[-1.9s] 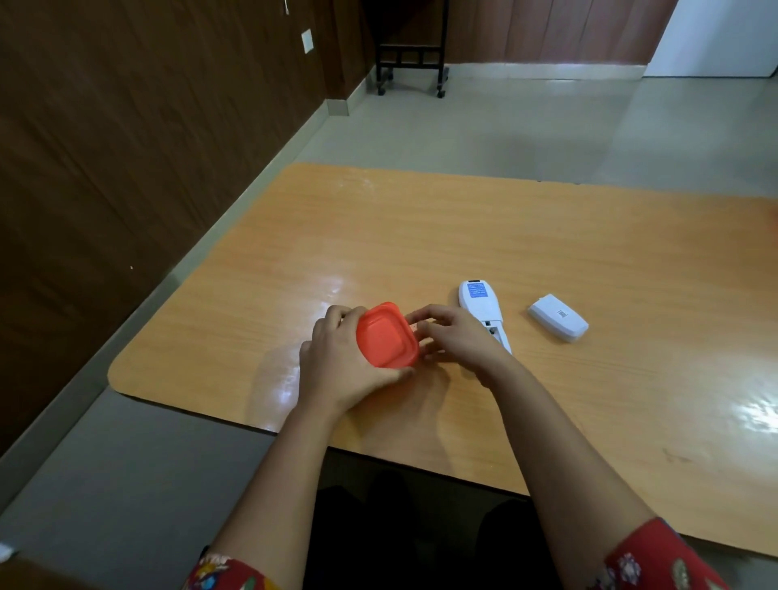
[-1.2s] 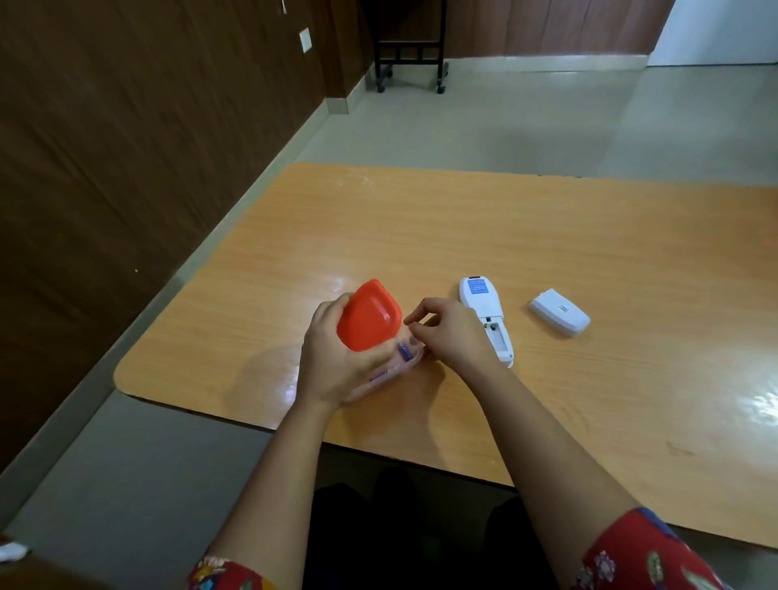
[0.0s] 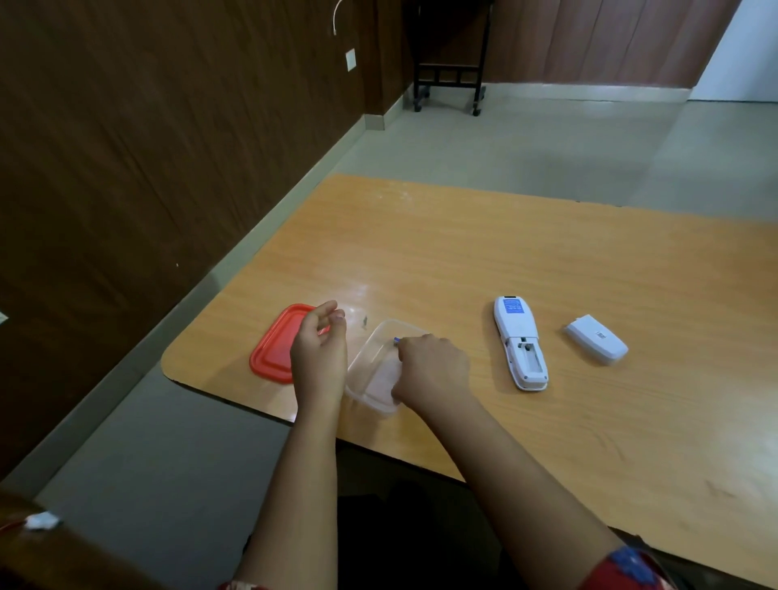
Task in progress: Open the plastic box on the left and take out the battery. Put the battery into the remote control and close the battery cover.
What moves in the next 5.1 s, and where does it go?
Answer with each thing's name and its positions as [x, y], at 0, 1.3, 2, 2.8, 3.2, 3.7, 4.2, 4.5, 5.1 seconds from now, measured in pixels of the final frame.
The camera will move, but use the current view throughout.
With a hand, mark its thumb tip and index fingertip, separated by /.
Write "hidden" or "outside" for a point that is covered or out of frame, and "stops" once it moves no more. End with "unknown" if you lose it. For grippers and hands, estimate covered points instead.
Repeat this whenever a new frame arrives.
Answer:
white remote control: [520, 342] [524, 331] [476, 306] [470, 297] [477, 303] [463, 302] [450, 308] [348, 289] [348, 283]
blue battery: hidden hidden [597, 301] [555, 301] [494, 322] [480, 329] [453, 336] [354, 314] [353, 309]
left hand: [336, 315]/[339, 302] [462, 318]/[470, 307] [460, 295]/[491, 295] [457, 288]/[490, 285] [460, 292]/[487, 288] [447, 291]/[478, 288] [438, 293]/[460, 291] [336, 275]/[359, 276] [334, 274]/[361, 270]
right hand: [407, 378]/[404, 355] [511, 349]/[532, 355] [580, 302]/[564, 290] [547, 296]/[530, 298] [480, 326]/[498, 318] [475, 328]/[482, 319] [505, 365]/[447, 315] [460, 332]/[438, 318] [392, 334]/[400, 331]

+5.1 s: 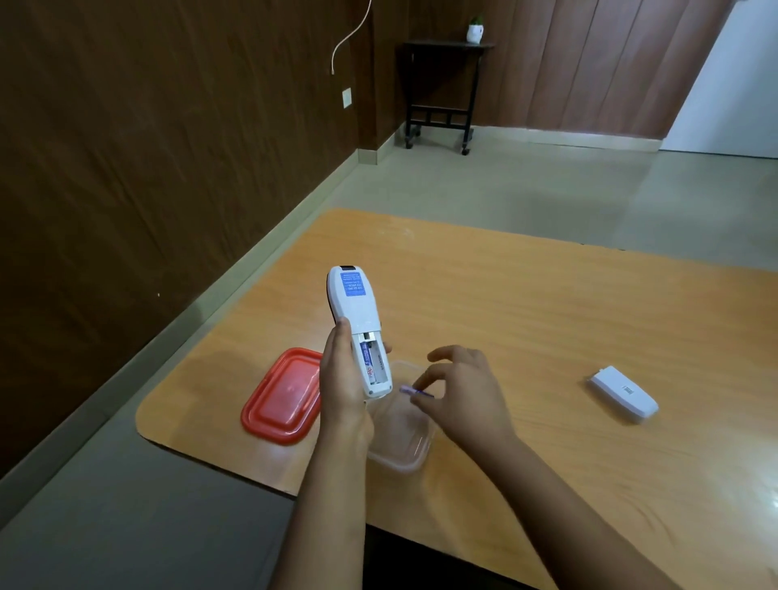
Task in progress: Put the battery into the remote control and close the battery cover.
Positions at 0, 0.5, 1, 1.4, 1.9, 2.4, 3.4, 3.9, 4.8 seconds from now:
white remote control: [360, 331] [462, 345] [477, 347] [479, 348] [472, 343] [486, 357] [512, 366] [517, 353] [531, 361]
white battery cover: [625, 393] [625, 393] [625, 393] [625, 393] [625, 393] [625, 393] [623, 391] [571, 389] [548, 390]
blue battery: [368, 362] [456, 382] [468, 382] [472, 383] [471, 380] [485, 388] [510, 397] hidden hidden
blue battery: [415, 393] [511, 383] [575, 369] [530, 373] [519, 386] [500, 389] [522, 397] hidden hidden
left hand: [344, 320]/[371, 315] [439, 330]/[466, 324] [456, 328]/[480, 325] [456, 331]/[483, 323] [451, 330]/[477, 320] [465, 345]/[507, 344] [494, 354]/[515, 340] [500, 355]/[523, 345] [509, 356]/[527, 346]
right hand: [407, 388]/[414, 384] [508, 393]/[504, 378] [573, 367]/[558, 364] [528, 379]/[536, 358] [518, 389]/[510, 372] [503, 405]/[491, 381] [606, 401]/[622, 367] [555, 410]/[558, 367] [536, 413]/[542, 373]

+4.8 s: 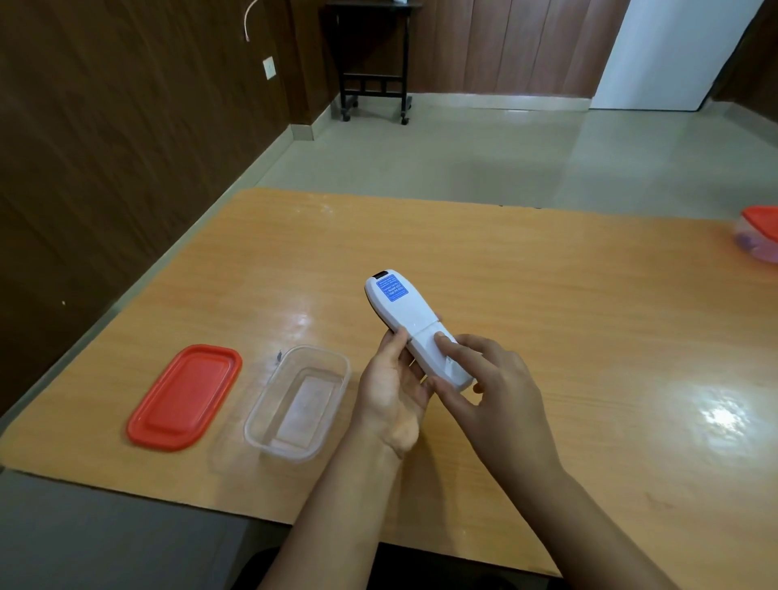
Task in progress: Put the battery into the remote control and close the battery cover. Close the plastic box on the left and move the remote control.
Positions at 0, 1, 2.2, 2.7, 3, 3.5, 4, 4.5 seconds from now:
red plastic lid: [185, 397] [185, 397] [185, 397] [186, 383] [272, 390] [316, 388] [290, 405] [308, 412]
clear plastic box: [298, 403] [298, 403] [298, 403] [298, 403] [298, 403] [323, 414] [295, 428] [310, 433]
white remote control: [418, 330] [418, 325] [436, 365] stops
left hand: [405, 328]/[427, 314] [426, 336]/[427, 315] [280, 320]/[272, 297] [230, 379]/[179, 352] [321, 393]/[269, 355] [355, 411]/[293, 347] [234, 366]/[240, 380] [253, 359]/[261, 381]
right hand: [432, 382]/[437, 340] [447, 371]/[452, 357] [432, 383]/[458, 358] [365, 375]/[373, 342] [354, 374]/[354, 347] [340, 359]/[337, 347] [330, 377]/[337, 362] [349, 341]/[355, 363]

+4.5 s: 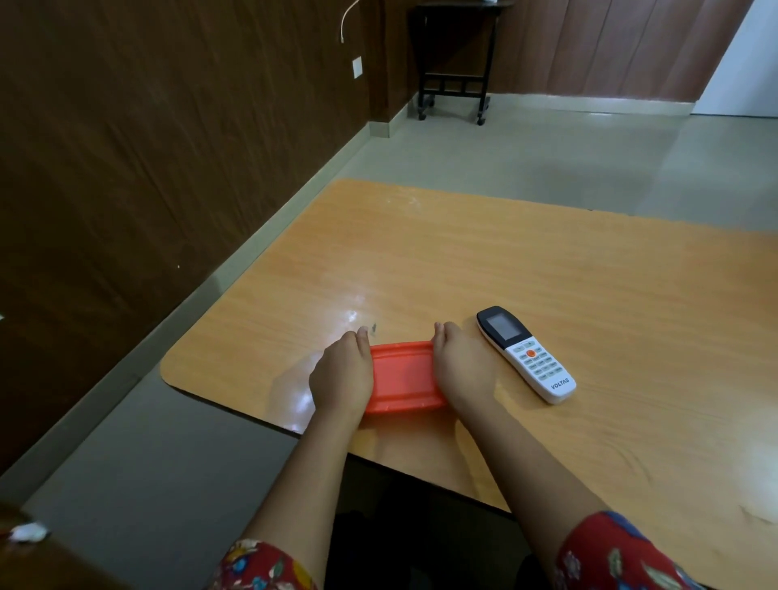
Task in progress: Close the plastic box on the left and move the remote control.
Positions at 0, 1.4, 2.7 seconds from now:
red plastic lid: [402, 376] [231, 326] [243, 321]
clear plastic box: [404, 394] [238, 340] [245, 338]
white remote control: [525, 353] [525, 353] [600, 326]
left hand: [359, 324]/[359, 346] [264, 339]/[211, 313] [481, 350]/[479, 339]
right hand: [441, 320]/[441, 341] [445, 360]/[440, 352] [581, 326]/[616, 326]

